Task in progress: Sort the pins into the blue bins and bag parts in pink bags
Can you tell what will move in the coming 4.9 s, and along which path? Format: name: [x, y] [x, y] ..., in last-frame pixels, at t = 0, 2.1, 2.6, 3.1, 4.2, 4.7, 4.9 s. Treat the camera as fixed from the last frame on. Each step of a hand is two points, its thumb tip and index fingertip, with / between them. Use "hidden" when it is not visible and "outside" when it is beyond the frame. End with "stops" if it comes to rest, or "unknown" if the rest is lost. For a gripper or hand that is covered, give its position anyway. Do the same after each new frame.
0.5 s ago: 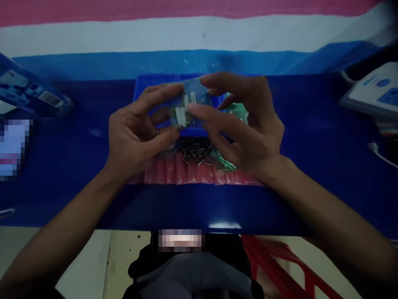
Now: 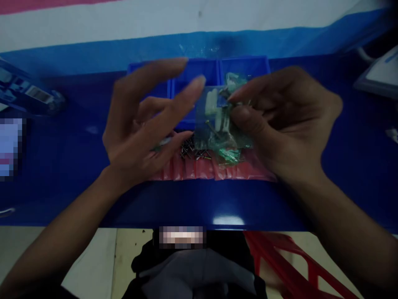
small green bag of screws and wall plugs: hidden [221, 118] [209, 129] [211, 127] [236, 99] hidden hidden
small green bag of screws and wall plugs: [160, 146] [160, 146] [160, 146] [160, 146] [151, 141] [176, 146] [194, 150]
right hand: [227, 113]/[236, 94] [224, 123]/[210, 106] [217, 144]/[211, 107] [223, 120]/[229, 91] [239, 95]/[240, 81] [219, 125]/[208, 101] [208, 140]/[198, 127]

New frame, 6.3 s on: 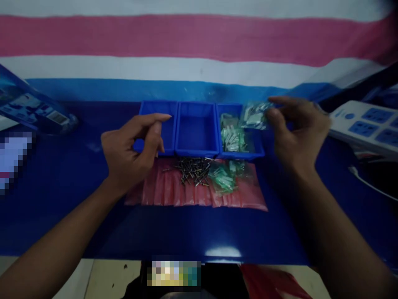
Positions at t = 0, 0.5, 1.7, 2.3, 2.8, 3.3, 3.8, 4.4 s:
small green bag of screws and wall plugs: [256, 115] [229, 135] [229, 135] [229, 135] [229, 135] [229, 135] [229, 135] hidden
small green bag of screws and wall plugs: [223, 179] [223, 179] [220, 180] [217, 153] [205, 164] [196, 138] [263, 114] [231, 130]
left hand: [160, 123]/[172, 114] [164, 132]/[176, 125] [183, 153]/[186, 147] [193, 158]/[202, 133] [182, 158]/[204, 147] [187, 146]/[189, 155] [191, 156]/[195, 165] [192, 160]/[190, 160]
right hand: [266, 108]/[267, 99] [230, 136]/[229, 124] [231, 184]/[216, 167] [229, 155]/[231, 134] [217, 166]/[215, 160] [218, 165]/[214, 135] [263, 117]/[267, 99] [232, 147]/[230, 135]

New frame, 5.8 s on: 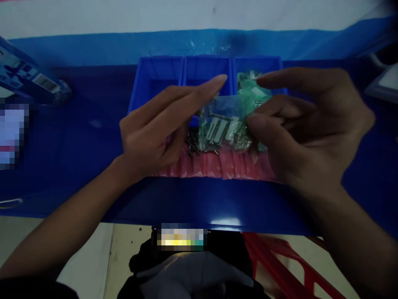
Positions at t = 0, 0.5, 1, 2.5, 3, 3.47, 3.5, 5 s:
small green bag of screws and wall plugs: [225, 125] [242, 109] [254, 97] [254, 97] hidden hidden hidden hidden
small green bag of screws and wall plugs: [259, 138] [259, 138] [259, 138] [216, 98] [228, 121] [279, 72] [287, 66] [253, 99]
left hand: [193, 114]/[237, 89] [205, 132]/[213, 128] [192, 111]/[204, 110] [202, 112]/[206, 70] [201, 125]/[216, 108] [202, 114]/[212, 108] [200, 112]/[210, 106] [183, 123]/[193, 118]
right hand: [246, 123]/[256, 88] [261, 103]/[273, 83] [269, 85]/[254, 82] [229, 131]/[231, 81] [240, 120]/[244, 89] [278, 87]/[295, 59] [286, 79]/[312, 39] [218, 147]/[217, 146]

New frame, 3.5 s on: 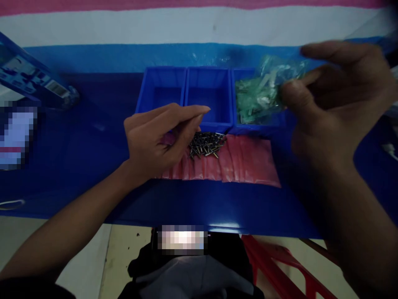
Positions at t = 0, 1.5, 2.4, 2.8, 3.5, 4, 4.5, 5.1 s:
small green bag of screws and wall plugs: [279, 81] [250, 108] stops
dark metal pin: hidden [215, 147] [215, 99] stops
dark metal pin: hidden hidden hidden [201, 146] [221, 117] [199, 107] stops
dark metal pin: hidden hidden hidden hidden hidden [208, 149] [222, 134] [195, 97]
left hand: [201, 119]/[211, 115] [185, 129]/[195, 124] [186, 128]/[192, 123] [184, 129]/[194, 121] [186, 130]/[197, 122] [186, 130]/[196, 124] stops
right hand: [278, 92]/[299, 60] [217, 151]/[217, 151] [232, 130]/[226, 126] [218, 152]/[205, 145] [229, 134]/[223, 117] [215, 153]/[208, 151] [221, 136]/[217, 136] [215, 155]/[206, 154]

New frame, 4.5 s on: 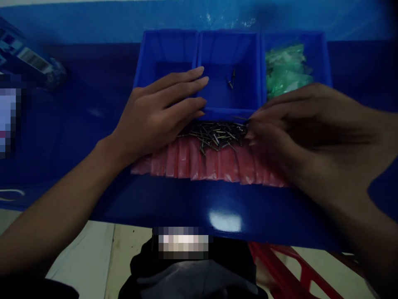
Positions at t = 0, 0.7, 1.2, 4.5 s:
dark metal pin: [245, 121] [214, 64] stops
dark metal pin: hidden [218, 141] [219, 92] [220, 91]
right hand: [248, 123]/[241, 124] [233, 149]/[222, 147] [277, 117]/[246, 99] [236, 150]/[220, 139]

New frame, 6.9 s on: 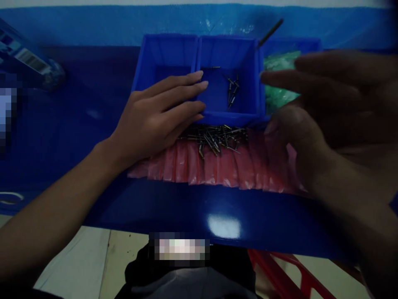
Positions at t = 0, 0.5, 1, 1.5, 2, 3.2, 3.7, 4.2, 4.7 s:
dark metal pin: hidden [217, 144] [242, 129] [207, 97] [207, 97] hidden hidden hidden hidden
left hand: [196, 121]/[208, 109] [196, 118]/[209, 109] [195, 118]/[216, 107] [196, 118]/[212, 109] [195, 119]/[210, 109] [196, 118]/[210, 111] [195, 118]/[212, 114] [195, 119]/[211, 109] [194, 119]/[208, 106]
right hand: [281, 122]/[287, 73] [231, 153]/[219, 147] [258, 130]/[247, 116] [234, 155]/[217, 146] [236, 146]/[232, 148] [261, 128]/[249, 119] [229, 152]/[219, 142] [237, 153]/[223, 145] [239, 150]/[228, 148]

